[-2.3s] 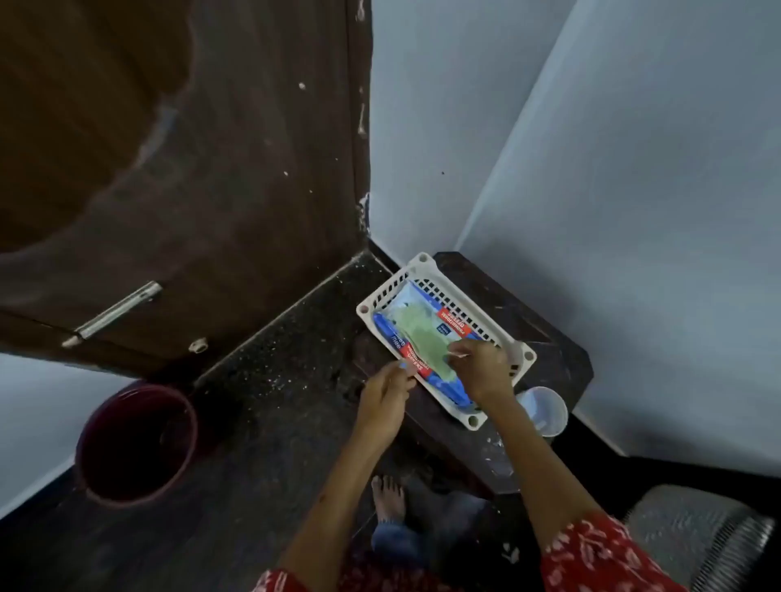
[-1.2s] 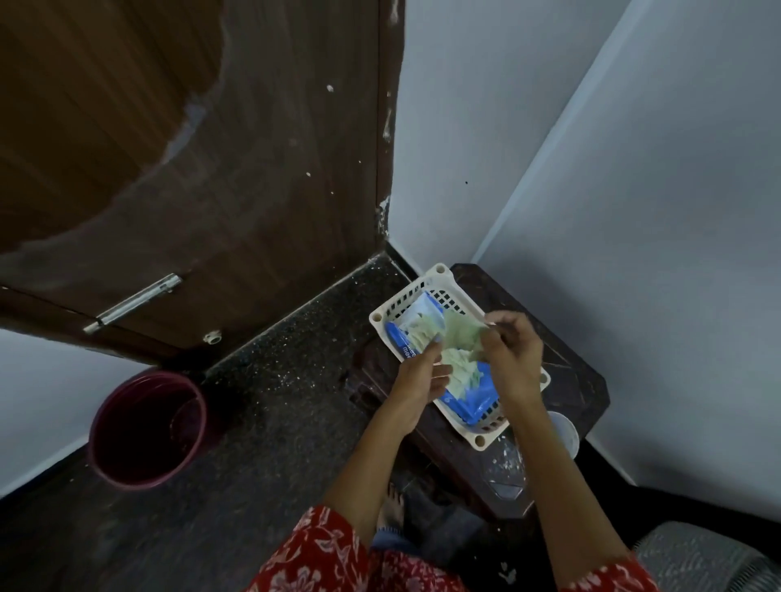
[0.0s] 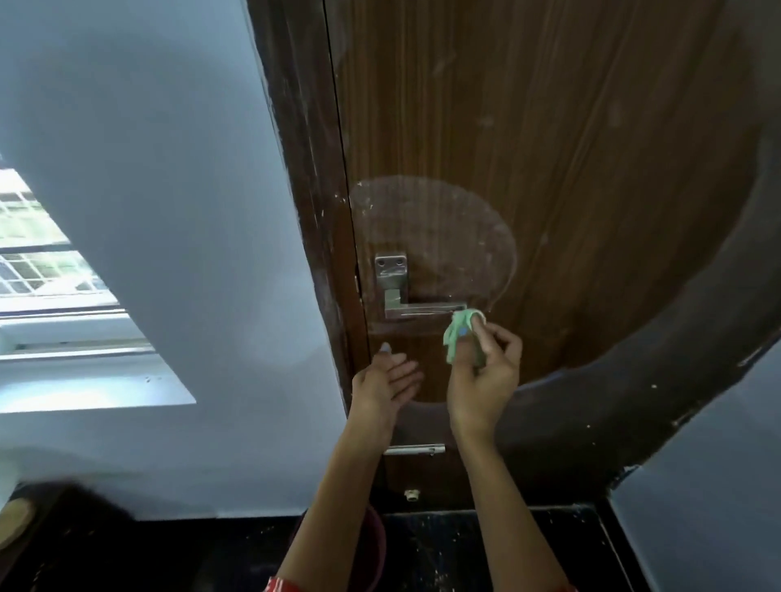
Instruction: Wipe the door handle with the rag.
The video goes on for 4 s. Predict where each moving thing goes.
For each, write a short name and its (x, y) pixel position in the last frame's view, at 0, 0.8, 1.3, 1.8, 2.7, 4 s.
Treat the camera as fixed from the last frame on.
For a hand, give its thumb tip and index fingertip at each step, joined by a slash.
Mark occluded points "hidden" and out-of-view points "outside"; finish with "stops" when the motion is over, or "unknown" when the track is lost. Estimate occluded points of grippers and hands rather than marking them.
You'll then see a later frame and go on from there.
light green rag: (461, 330) (406, 309) (410, 310) (450, 307) (404, 306) (387, 298)
left hand: (390, 349)/(410, 358) (358, 303)/(414, 314) (360, 298)/(413, 313) (366, 309)/(398, 316) (367, 305)/(396, 311) (345, 310)/(375, 304)
right hand: (465, 333)/(475, 316) (402, 321)/(408, 303) (411, 317)/(411, 305) (446, 318)/(449, 298) (402, 319)/(403, 301) (386, 307)/(383, 298)

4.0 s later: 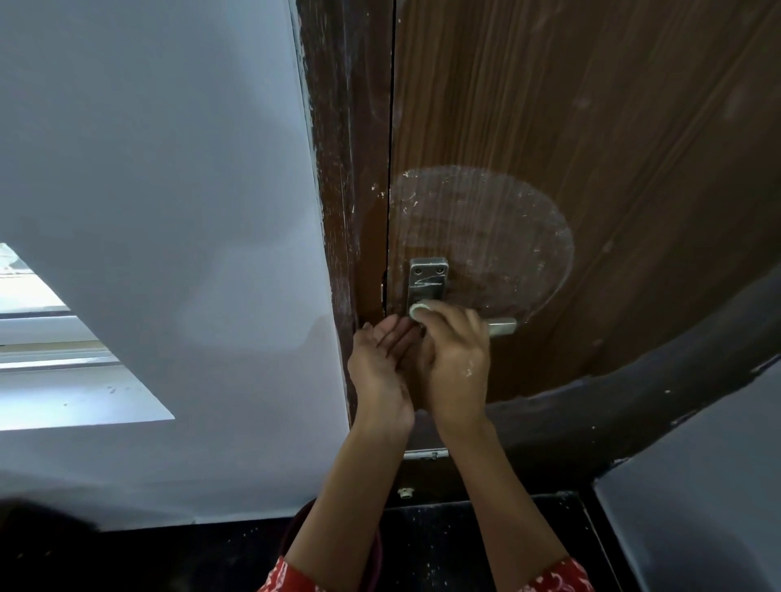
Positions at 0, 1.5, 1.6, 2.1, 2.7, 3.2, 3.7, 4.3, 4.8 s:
light green rag: (420, 311) (438, 342) (468, 343) (470, 338) (490, 318) (501, 318) (435, 312) (473, 324) (435, 310)
left hand: (369, 324)/(404, 317) (406, 302)/(422, 298) (405, 302)/(419, 296) (402, 302)/(419, 300) (395, 304)/(408, 297) (394, 307)/(408, 298) (389, 305)/(407, 300) (378, 299)/(400, 299) (369, 317)/(396, 312)
right hand: (424, 325)/(419, 313) (439, 341)/(428, 330) (468, 336)/(464, 327) (469, 335)/(467, 329) (479, 342)/(490, 320) (494, 340)/(499, 321) (431, 345)/(436, 318) (458, 330)/(467, 320) (428, 320)/(430, 312)

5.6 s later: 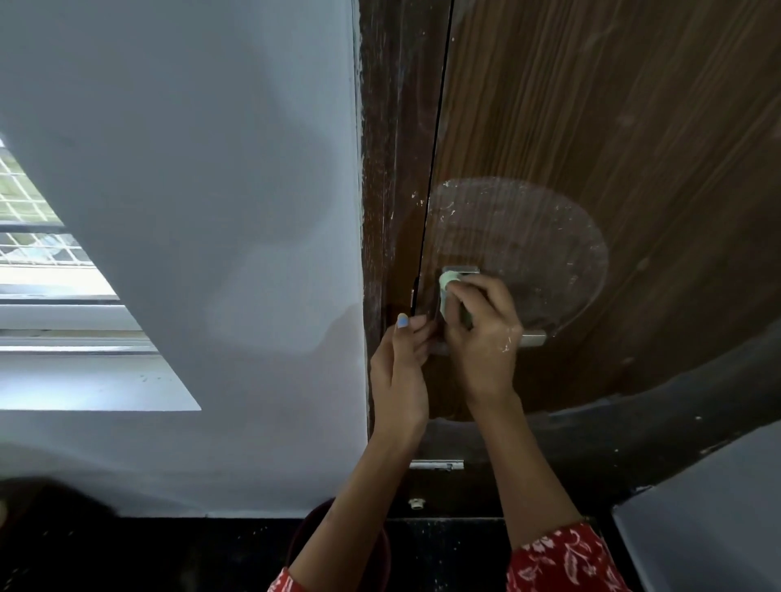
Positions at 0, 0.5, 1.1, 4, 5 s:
light green rag: (451, 284) (469, 273) (475, 288) (443, 360) (483, 329)
left hand: (401, 321)/(429, 311) (413, 323)/(441, 314) (403, 319)/(434, 312) (428, 339)/(429, 322) (418, 297)/(449, 317)
right hand: (453, 297)/(450, 285) (472, 287)/(471, 265) (480, 285)/(492, 268) (443, 376)/(453, 365) (478, 350)/(487, 329)

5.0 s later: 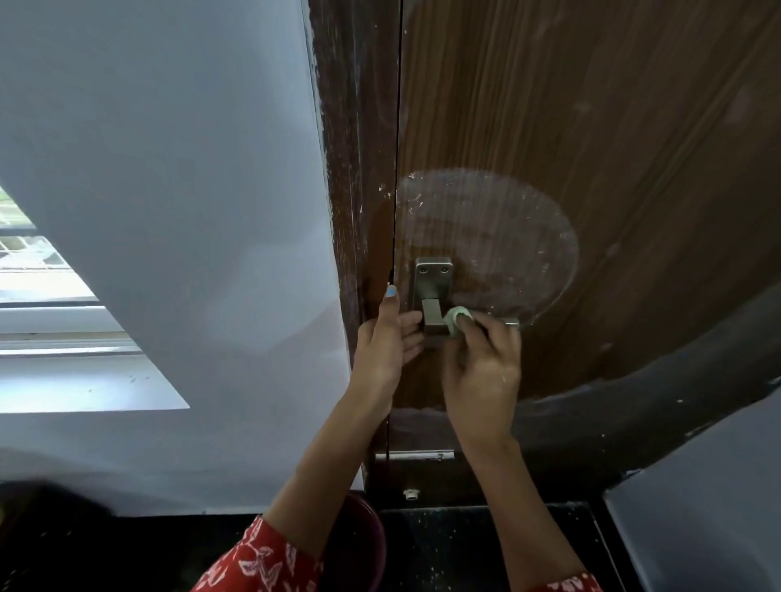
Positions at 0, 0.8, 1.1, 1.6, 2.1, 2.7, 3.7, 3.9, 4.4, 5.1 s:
light green rag: (456, 319) (432, 310) (445, 307) (453, 318) (455, 315) (435, 345) (468, 347) (481, 351) (434, 302) (440, 307)
left hand: (391, 289)/(424, 308) (406, 284)/(437, 301) (392, 280)/(423, 295) (385, 284)/(415, 292) (389, 292)/(414, 293) (390, 295)/(421, 298) (387, 301)/(414, 302) (382, 299)/(412, 302) (379, 295)/(418, 301) (384, 290)/(420, 296)
right hand: (452, 339)/(460, 319) (431, 355)/(430, 324) (439, 330)/(448, 295) (454, 345)/(450, 314) (443, 353)/(438, 321) (437, 345)/(433, 330) (472, 344)/(468, 333) (491, 344)/(487, 334) (421, 349)/(418, 316) (433, 344)/(430, 321)

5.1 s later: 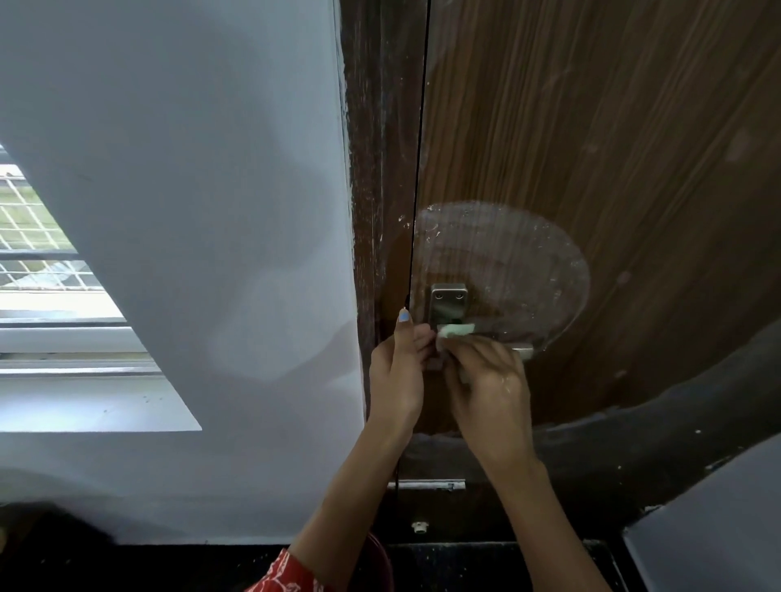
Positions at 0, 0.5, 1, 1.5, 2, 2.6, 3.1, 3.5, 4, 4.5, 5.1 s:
light green rag: (455, 332) (460, 327) (439, 311) (437, 281) (447, 307) (442, 333) (468, 333) (461, 335) (514, 352) (494, 360) (493, 361)
left hand: (402, 315)/(436, 321) (399, 316)/(431, 322) (386, 321)/(416, 322) (381, 318)/(414, 318) (365, 320)/(400, 316) (370, 323)/(408, 323) (411, 324)/(444, 320) (428, 330)/(457, 327) (430, 335)/(455, 331) (430, 337)/(464, 346) (424, 341)/(446, 328)
right hand: (448, 368)/(446, 345) (454, 353)/(448, 334) (441, 326)/(436, 312) (439, 303)/(433, 283) (449, 314)/(447, 298) (432, 331)/(431, 331) (450, 367)/(452, 344) (439, 377)/(445, 345) (505, 367)/(516, 342) (496, 363)/(495, 355) (496, 365)/(493, 359)

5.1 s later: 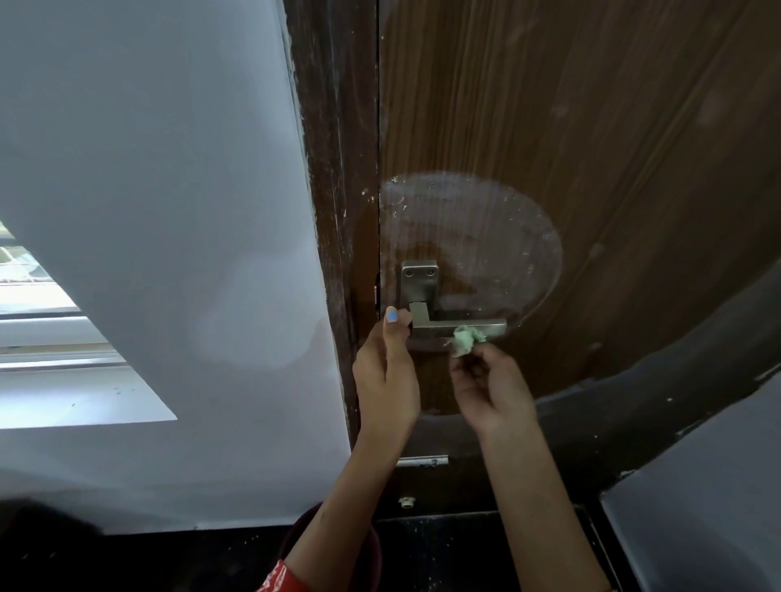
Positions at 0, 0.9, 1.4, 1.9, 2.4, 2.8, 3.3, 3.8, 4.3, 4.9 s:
light green rag: (466, 338) (464, 326) (431, 314) (411, 280) (401, 317) (406, 342) (406, 343) (409, 316) (420, 315) (452, 318)
left hand: (390, 320)/(416, 306) (373, 317)/(400, 306) (360, 313)/(394, 307) (300, 299)/(342, 283) (270, 294)/(315, 273) (278, 296)/(323, 278) (295, 299)/(337, 281) (337, 297)/(374, 286) (361, 302)/(391, 295) (383, 300)/(419, 299)
right hand: (469, 342)/(467, 336) (464, 336)/(470, 313) (422, 344)/(421, 315) (361, 318)/(393, 280) (346, 368)/(387, 321) (381, 365)/(411, 329) (381, 372)/(410, 342) (407, 303)/(422, 305) (418, 315)/(420, 310) (460, 353)/(456, 329)

